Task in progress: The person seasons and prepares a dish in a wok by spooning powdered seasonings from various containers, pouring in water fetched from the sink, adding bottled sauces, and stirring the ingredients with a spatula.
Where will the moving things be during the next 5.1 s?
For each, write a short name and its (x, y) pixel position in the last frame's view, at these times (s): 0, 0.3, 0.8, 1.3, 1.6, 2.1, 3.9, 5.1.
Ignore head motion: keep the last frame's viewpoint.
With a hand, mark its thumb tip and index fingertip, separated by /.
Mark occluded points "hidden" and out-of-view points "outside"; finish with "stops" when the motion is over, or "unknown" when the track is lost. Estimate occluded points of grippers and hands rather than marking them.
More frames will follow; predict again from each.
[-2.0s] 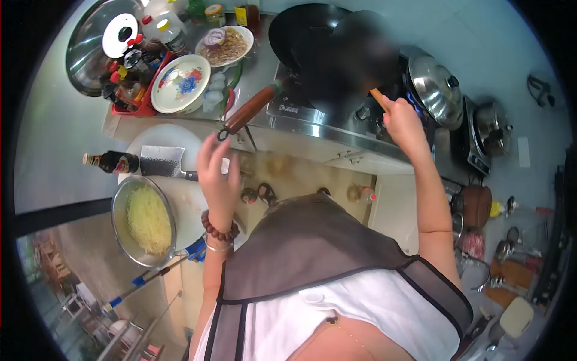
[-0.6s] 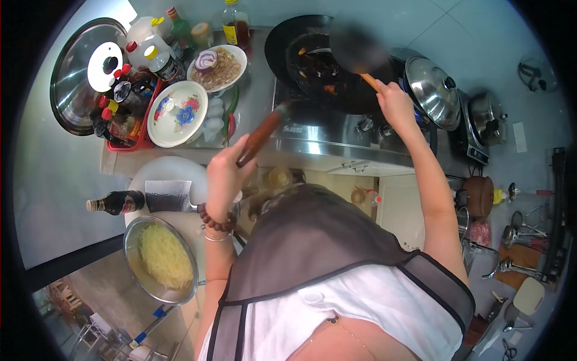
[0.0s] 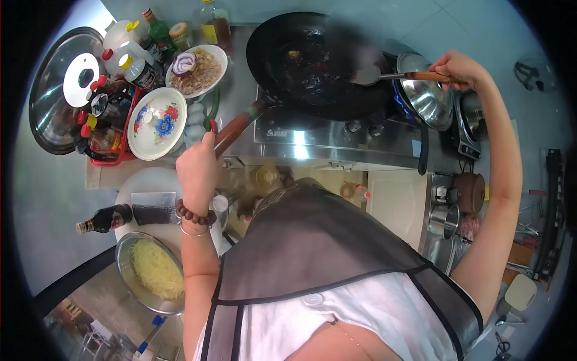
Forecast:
spatula with wooden handle: (401, 77) (366, 66) (370, 48) (377, 70) (359, 68) (367, 55) (422, 184) (393, 101)
black wok with wooden handle: (319, 66) (315, 64) (319, 65) (315, 64) (314, 63) (315, 64) (330, 27) (319, 60)
left hand: (216, 156)/(210, 145) (213, 152)/(209, 140) (212, 150)/(208, 140) (210, 150)/(209, 144) (209, 147)/(209, 140) (209, 141)/(204, 134) (205, 98)/(200, 92) (227, 143)/(214, 117)
right hand: (436, 68)/(431, 69) (403, 67)/(398, 69) (416, 54)/(409, 44) (422, 73)/(418, 65) (403, 86)/(398, 78) (412, 88)/(407, 72) (521, 128)/(508, 94) (451, 127)/(447, 102)

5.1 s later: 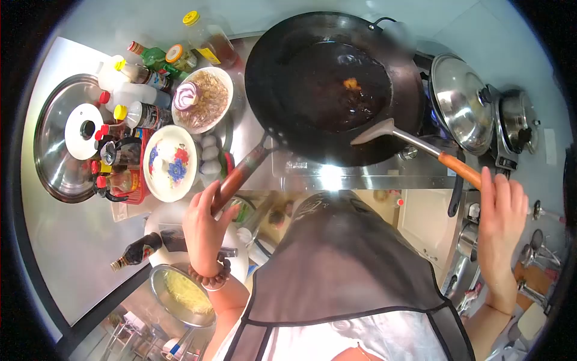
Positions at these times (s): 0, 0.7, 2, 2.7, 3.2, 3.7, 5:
spatula with wooden handle: (426, 146) (370, 144) (487, 336) hidden hidden hidden hidden
black wok with wooden handle: (334, 88) (334, 86) (382, 83) stops
small stainless steel pot: (470, 240) (470, 240) (470, 240) (469, 285) (468, 289) (461, 285) (453, 282)
chrome faucet lever: hidden hidden (497, 341) (493, 272) (483, 251) (482, 248) (484, 253)
left hand: (233, 208)/(215, 183) (245, 210)/(229, 193) outside (490, 282)/(495, 279) (480, 262)/(482, 258) stops
right hand: (489, 198)/(491, 167) (394, 171)/(395, 146) (461, 249)/(458, 248) (461, 294)/(463, 290) (464, 297)/(462, 294) (457, 292)/(455, 289) (449, 288)/(447, 284)

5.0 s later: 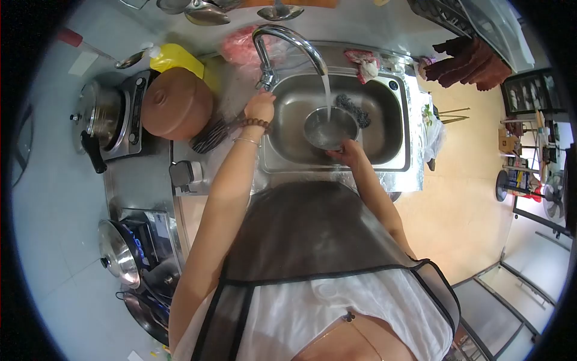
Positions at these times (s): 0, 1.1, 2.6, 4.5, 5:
small stainless steel pot: (330, 129) (332, 127) (329, 116) (329, 126) (340, 132)
left hand: (272, 97)/(272, 97) (275, 100)/(265, 93) (284, 101)/(281, 101) (279, 95)/(276, 96) (294, 94)/(293, 95)
right hand: (339, 139)/(335, 138) (338, 134)/(336, 129) (340, 122)/(335, 121) (340, 135)/(339, 133) (353, 142)/(354, 139)

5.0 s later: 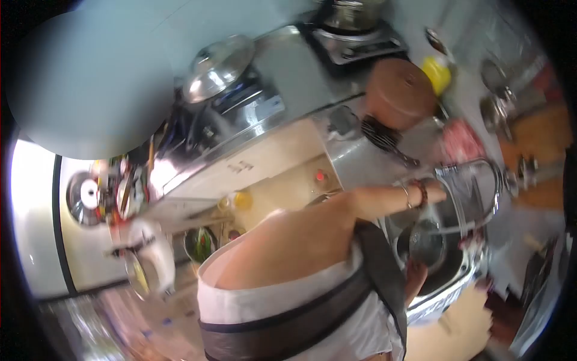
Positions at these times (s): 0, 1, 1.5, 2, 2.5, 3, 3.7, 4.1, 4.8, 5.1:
small stainless steel pot: (424, 245) (427, 246) (227, 128) (166, 93) (156, 89) (189, 47) (390, 160) (370, 167) stops
left hand: (443, 198)/(440, 196) (386, 206)/(385, 207) (230, 237)/(233, 230) (198, 256)/(201, 253) (197, 249)/(200, 246) (194, 242)/(197, 238) (210, 209)/(211, 217) (145, 211)/(139, 205) (81, 246)/(84, 239) (86, 245)/(86, 242)
right hand: (416, 257)/(417, 257) (442, 266)/(443, 255) (233, 121)/(231, 119) (152, 83)/(156, 84) (141, 87)/(145, 85) (195, 33)/(194, 35) (398, 190)/(401, 190) (303, 194)/(306, 196) (162, 157)/(157, 145) (155, 150)/(155, 139)

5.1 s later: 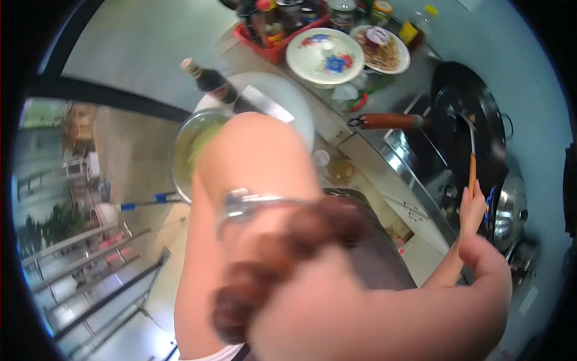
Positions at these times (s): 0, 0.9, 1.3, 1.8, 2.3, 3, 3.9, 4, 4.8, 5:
spatula with wooden handle: (473, 152) (482, 182) (470, 177) (471, 175) (475, 179) stops
soy sauce bottle with red flip cap and red label: (270, 25) (270, 25) (270, 25) (270, 25) (270, 21) (430, 117) (427, 222) (426, 223) (465, 188) (480, 191)
left hand: (412, 323)/(418, 308) (367, 82)/(369, 75) (307, 31)/(300, 33) (260, 14)/(249, 16) outside/(253, 0) (474, 98)/(469, 52) (415, 240)/(445, 215) (414, 239)/(445, 216) (471, 215)/(479, 173) (491, 195)/(485, 163)
right hand: (467, 189)/(477, 181) (487, 236)/(493, 220) (466, 229)/(476, 210) (474, 224)/(481, 214) (486, 222)/(490, 214) (394, 165)/(443, 114) (464, 242)/(482, 240) (463, 240)/(479, 242) (479, 213)/(507, 207) (463, 203)/(502, 186)

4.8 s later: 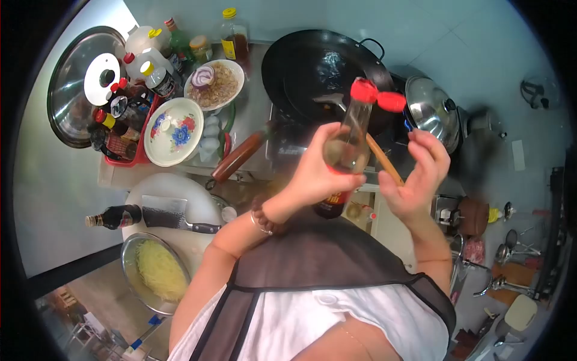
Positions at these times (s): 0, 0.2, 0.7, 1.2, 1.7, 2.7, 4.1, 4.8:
spatula with wooden handle: (370, 138) (370, 138) (370, 138) (370, 138) (370, 138) (370, 138) (387, 134) (348, 102)
soy sauce bottle with red flip cap and red label: (346, 155) (367, 142) (376, 120) (379, 108) (382, 106) (386, 88) (122, 142) (121, 137)
left hand: (362, 182)/(346, 132) (373, 143)/(351, 113) (320, 182)/(322, 174) (306, 188)/(302, 197) (309, 186)/(302, 198) (310, 181)/(303, 190) (128, 127)/(110, 132) (112, 112)/(102, 120)
right hand: (364, 179)/(393, 146) (347, 177)/(385, 120) (368, 137)/(384, 95) (372, 123)/(383, 85) (376, 121)/(385, 82) (373, 101)/(396, 67) (419, 178)/(415, 151) (367, 136)/(366, 113)

